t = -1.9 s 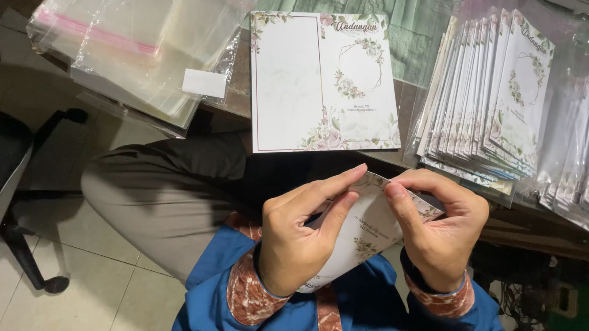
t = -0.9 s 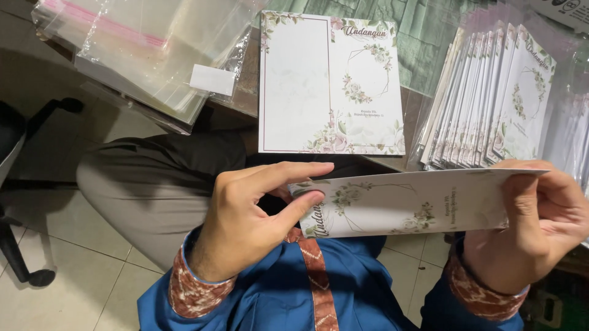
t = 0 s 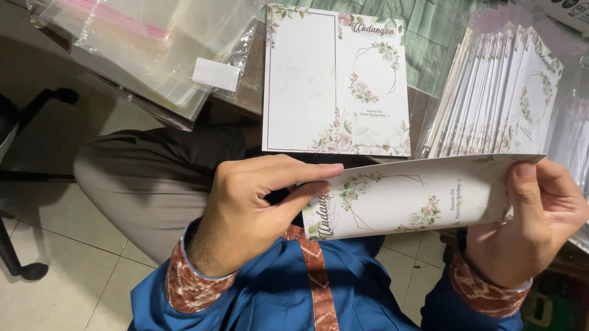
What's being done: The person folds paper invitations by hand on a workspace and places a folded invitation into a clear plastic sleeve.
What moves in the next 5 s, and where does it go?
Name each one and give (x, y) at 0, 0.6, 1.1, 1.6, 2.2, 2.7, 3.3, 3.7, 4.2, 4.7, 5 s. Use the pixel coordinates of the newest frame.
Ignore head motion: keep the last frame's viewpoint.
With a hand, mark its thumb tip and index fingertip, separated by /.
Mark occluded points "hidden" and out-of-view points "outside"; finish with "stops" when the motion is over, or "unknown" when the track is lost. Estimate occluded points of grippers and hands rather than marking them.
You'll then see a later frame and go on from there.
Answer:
folded floral invitation card: (414, 196) (383, 192) (364, 152) (342, 105) (335, 80) (336, 82) (338, 85) (341, 100) (338, 92) stops
left hand: (328, 189)/(338, 167) (309, 178)/(316, 160) (286, 122)/(294, 103) (277, 66)/(286, 47) (275, 55)/(284, 39) (276, 58)/(284, 40) (278, 56)/(287, 40) (276, 61)/(283, 41) (278, 59)/(285, 44) (279, 54)/(287, 40) (267, 109)/(294, 57)
right hand: (524, 165)/(520, 170) (481, 159)/(491, 161) (459, 135)/(465, 124) (436, 88)/(417, 77) (417, 70)/(400, 46) (414, 75)/(407, 51) (416, 79)/(401, 57) (423, 90)/(409, 73) (416, 78)/(402, 61) (413, 77)/(394, 57) (401, 84)/(381, 59)

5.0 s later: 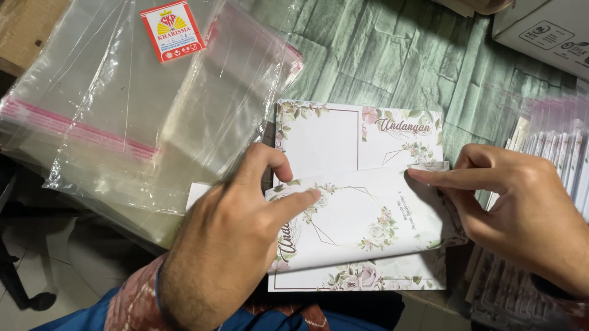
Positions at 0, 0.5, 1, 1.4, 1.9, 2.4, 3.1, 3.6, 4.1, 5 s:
folded floral invitation card: (364, 217) (356, 215) (350, 210) (349, 210) (348, 210) (347, 210) (346, 210) (345, 212) (346, 211) (358, 216)
left hand: (278, 245)/(311, 197) (311, 209)/(310, 194) (357, 255)/(343, 199) (346, 216)/(343, 198) (338, 211)/(345, 199) (339, 218)/(347, 200) (338, 218)/(345, 200) (337, 225)/(343, 205) (336, 223)/(343, 205) (340, 208)/(339, 199)
right hand: (439, 203)/(416, 172) (434, 204)/(411, 180) (430, 235)/(413, 184) (423, 258)/(415, 185) (420, 252)/(414, 188) (419, 254)/(415, 194) (420, 255)/(417, 195) (426, 257)/(415, 192) (426, 260)/(415, 193) (427, 244)/(411, 205)

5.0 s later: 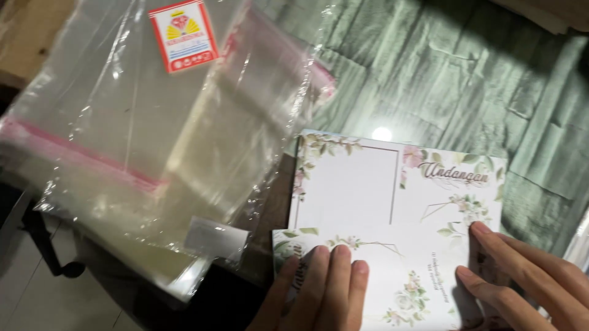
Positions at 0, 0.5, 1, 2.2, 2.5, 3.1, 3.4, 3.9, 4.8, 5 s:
folded floral invitation card: (385, 279) (376, 281) (389, 278) (376, 279) (374, 275) (383, 286) (382, 286) (385, 294) stops
left hand: (364, 275)/(365, 266) (364, 296)/(360, 278) (363, 293)/(359, 278) (373, 284)/(376, 265) (372, 291)/(375, 264) (381, 325)/(377, 269) (389, 308)/(365, 283) (382, 316)/(357, 305) outside/(364, 306) outside/(366, 303)

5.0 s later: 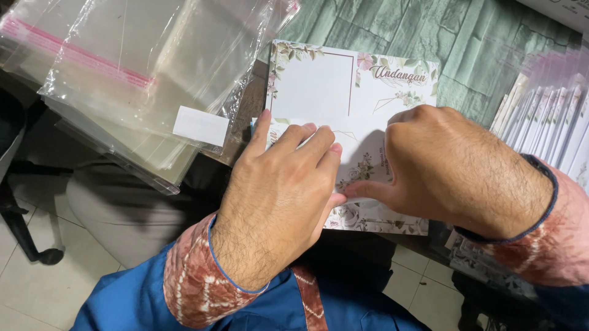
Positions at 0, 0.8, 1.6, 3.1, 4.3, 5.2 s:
left hand: (343, 200)/(329, 156) (337, 202)/(327, 150) (334, 196)/(327, 155) (338, 199)/(326, 160) (256, 244)/(315, 176) (242, 205)/(251, 207)
right hand: (347, 202)/(421, 173) (353, 207)/(414, 183) (395, 203)/(399, 169) (415, 196)/(390, 166) (408, 189)/(396, 161) (347, 208)/(395, 163)

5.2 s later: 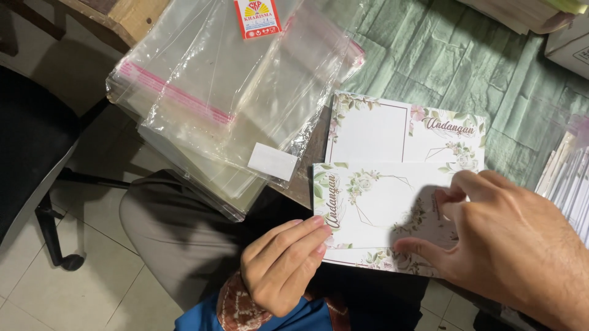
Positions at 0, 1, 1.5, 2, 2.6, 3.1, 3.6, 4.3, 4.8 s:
folded floral invitation card: (398, 205) (392, 187) (397, 165) (398, 157) (397, 161) (393, 165) (387, 169) (374, 182) (375, 182)
left hand: (322, 248)/(323, 248) (326, 245)/(338, 228) (325, 244)/(348, 219) (341, 249)/(344, 219) (380, 286)/(367, 228) (422, 263)/(406, 219) (401, 232)/(397, 222) (382, 257)/(380, 241) (392, 227)/(400, 208)
right hand: (399, 252)/(445, 211) (412, 257)/(386, 203) (378, 272)/(364, 217) (369, 245)/(361, 218) (428, 221)/(440, 205) (438, 210)/(443, 198) (478, 187)/(480, 197) (484, 192)/(484, 178) (446, 211)/(444, 207)

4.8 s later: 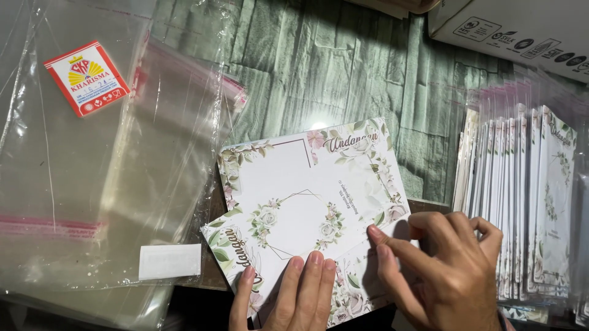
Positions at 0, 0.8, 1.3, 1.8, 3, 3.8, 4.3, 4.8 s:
folded floral invitation card: (302, 226) (324, 288) (354, 293) (389, 253) (355, 258) stops
large clear plastic bag with white sticker: (106, 136) (106, 136) (106, 136) (151, 158) (317, 152) (352, 160) (345, 176) (344, 173)
small red and white Kharisma label: (87, 79) (87, 79) (87, 79) (107, 130) outside (91, 140) (77, 95) outside
left hand: (330, 281)/(331, 260) outside outside/(97, 240) outside/(146, 299) outside (108, 150)/(85, 124) (86, 92)/(77, 90) outside/(294, 330)
right hand: (378, 243)/(376, 239) (392, 329)/(396, 269) outside/(363, 313) outside/(398, 279) (320, 245)/(298, 169) (373, 236)/(345, 157) (371, 256)/(341, 176) (347, 305)/(321, 214)

